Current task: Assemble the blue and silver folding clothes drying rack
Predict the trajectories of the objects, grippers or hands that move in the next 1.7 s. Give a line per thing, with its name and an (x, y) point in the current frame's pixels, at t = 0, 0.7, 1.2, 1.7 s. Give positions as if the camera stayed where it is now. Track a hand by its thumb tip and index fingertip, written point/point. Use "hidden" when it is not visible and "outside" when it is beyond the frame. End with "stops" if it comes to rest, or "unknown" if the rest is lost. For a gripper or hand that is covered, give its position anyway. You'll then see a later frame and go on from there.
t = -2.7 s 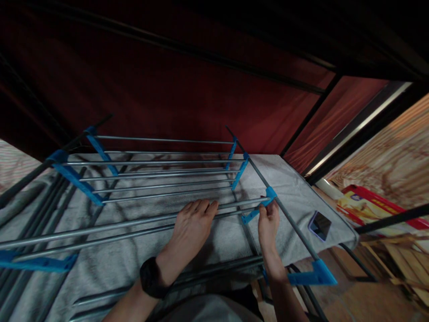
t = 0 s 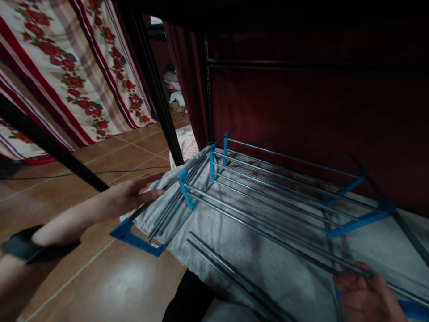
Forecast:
left hand: (163, 188)/(168, 175) (196, 173)/(196, 182) (195, 181)/(196, 178) (195, 185)/(196, 182)

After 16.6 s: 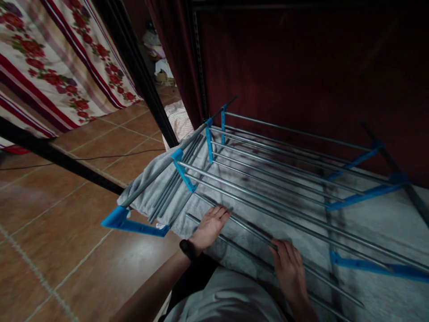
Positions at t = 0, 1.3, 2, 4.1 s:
blue and silver drying rack: (258, 179) (258, 179) (258, 179) (267, 183)
silver metal rod: (258, 234) (250, 223) (245, 213) (241, 213)
left hand: (222, 221)/(233, 214) (216, 213)/(227, 208) (220, 206)/(226, 202) (328, 257)/(328, 257)
right hand: (271, 251)/(269, 244) (268, 237)/(263, 233) (263, 228)/(262, 225) (335, 271)/(343, 262)

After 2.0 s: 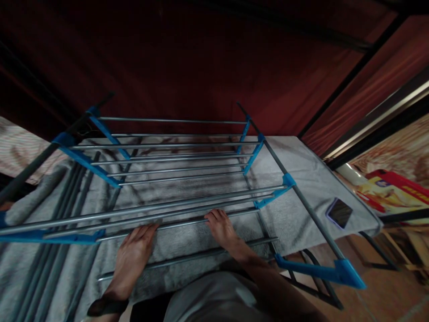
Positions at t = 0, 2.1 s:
left hand: (150, 236)/(158, 225) (255, 211)/(256, 209)
right hand: (206, 223)/(204, 221) (260, 217)/(262, 208)

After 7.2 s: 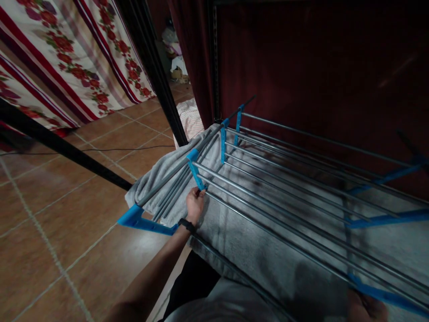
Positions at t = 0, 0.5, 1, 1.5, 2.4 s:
silver metal rod: (245, 277) (245, 277) (247, 279) (255, 272) (251, 239)
left hand: (204, 191)/(204, 190) (205, 190)/(204, 190) (205, 202)/(200, 190) (232, 258)/(236, 248) (230, 234)/(235, 230)

